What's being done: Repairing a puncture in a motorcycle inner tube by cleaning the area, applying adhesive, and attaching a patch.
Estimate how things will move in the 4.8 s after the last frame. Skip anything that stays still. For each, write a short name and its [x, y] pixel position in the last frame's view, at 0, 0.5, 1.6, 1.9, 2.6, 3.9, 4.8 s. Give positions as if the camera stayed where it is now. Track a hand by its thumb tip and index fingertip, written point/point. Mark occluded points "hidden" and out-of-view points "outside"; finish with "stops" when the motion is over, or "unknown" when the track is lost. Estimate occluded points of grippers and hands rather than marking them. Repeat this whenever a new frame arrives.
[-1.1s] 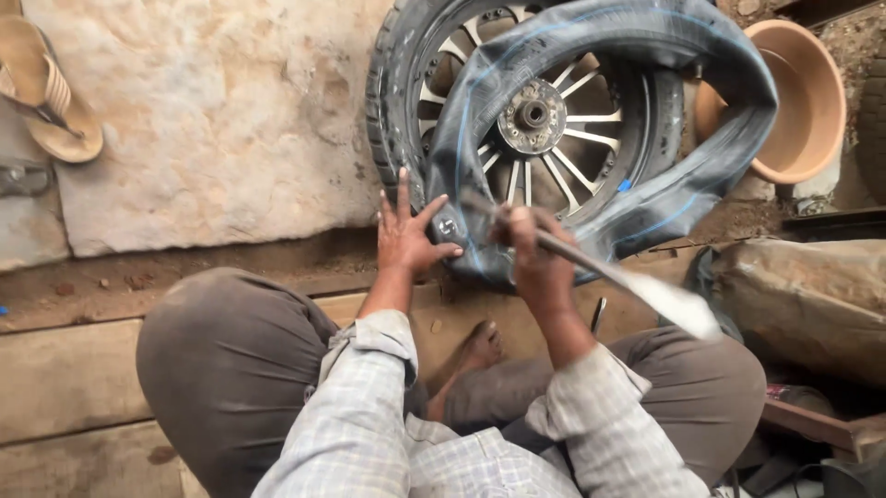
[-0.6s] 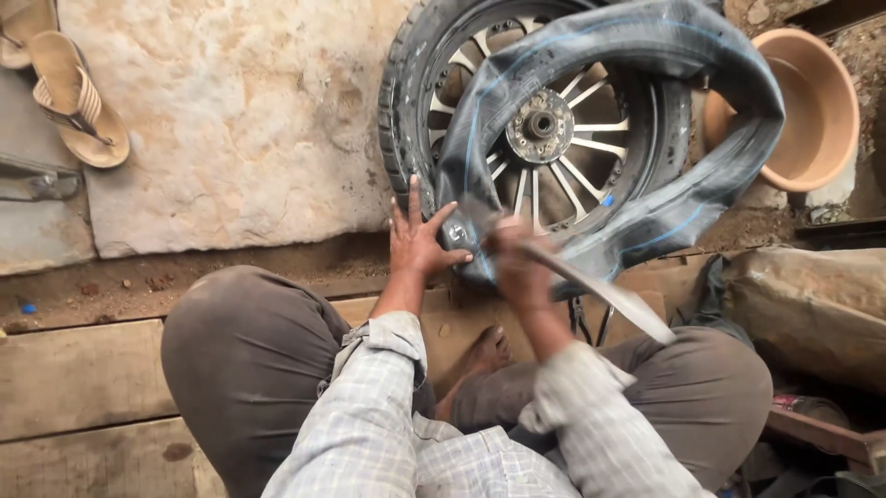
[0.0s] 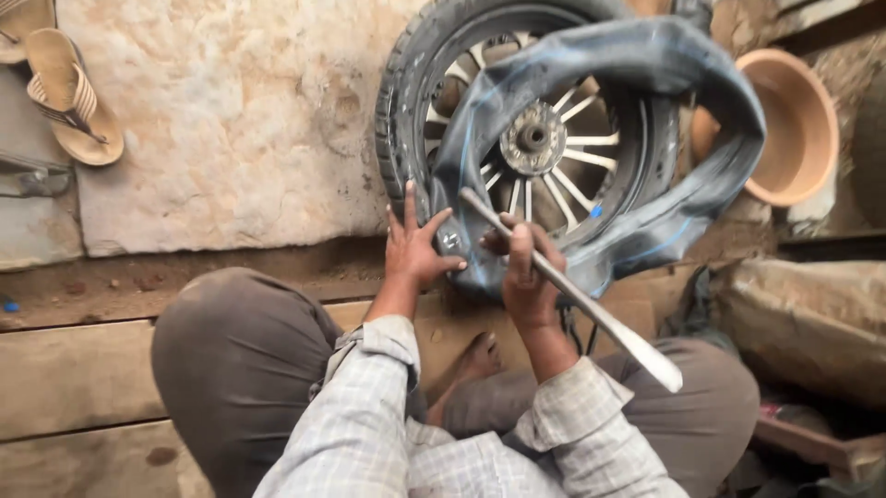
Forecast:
metal tire lever: [570, 289] [519, 286] [562, 260] [535, 250] [526, 253] [569, 282] [574, 298]
right hand: [525, 227]/[501, 221] [479, 250]/[471, 250] [502, 231]/[492, 233] [496, 234]/[485, 237] [493, 230]/[482, 232] [523, 236]/[505, 228] [515, 239]/[499, 234]

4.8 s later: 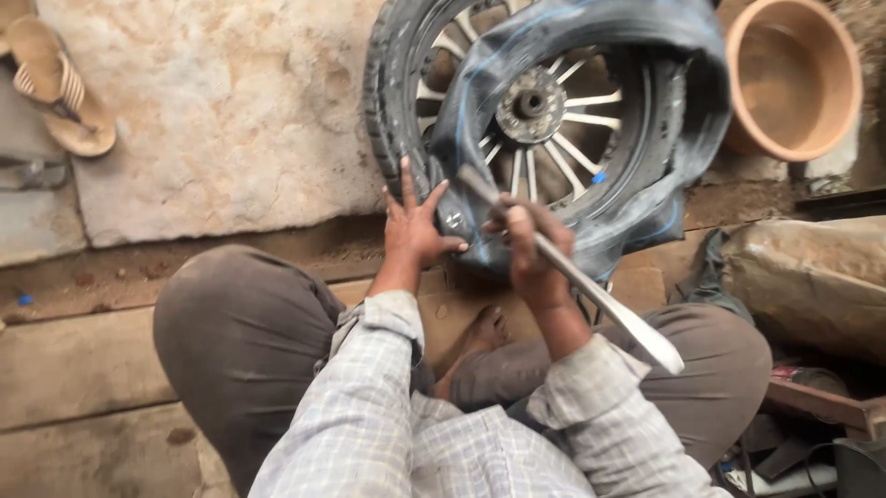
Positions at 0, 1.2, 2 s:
metal tire lever: [570, 271] [528, 273] [500, 295]
black inner tube with blue stripes: [581, 133] [574, 143] [553, 163]
left hand: [463, 252]/[445, 180] [467, 251]/[396, 222] [426, 242]/[417, 245]
right hand: [508, 214]/[492, 211] [486, 235]/[477, 233] [457, 254]/[454, 246]

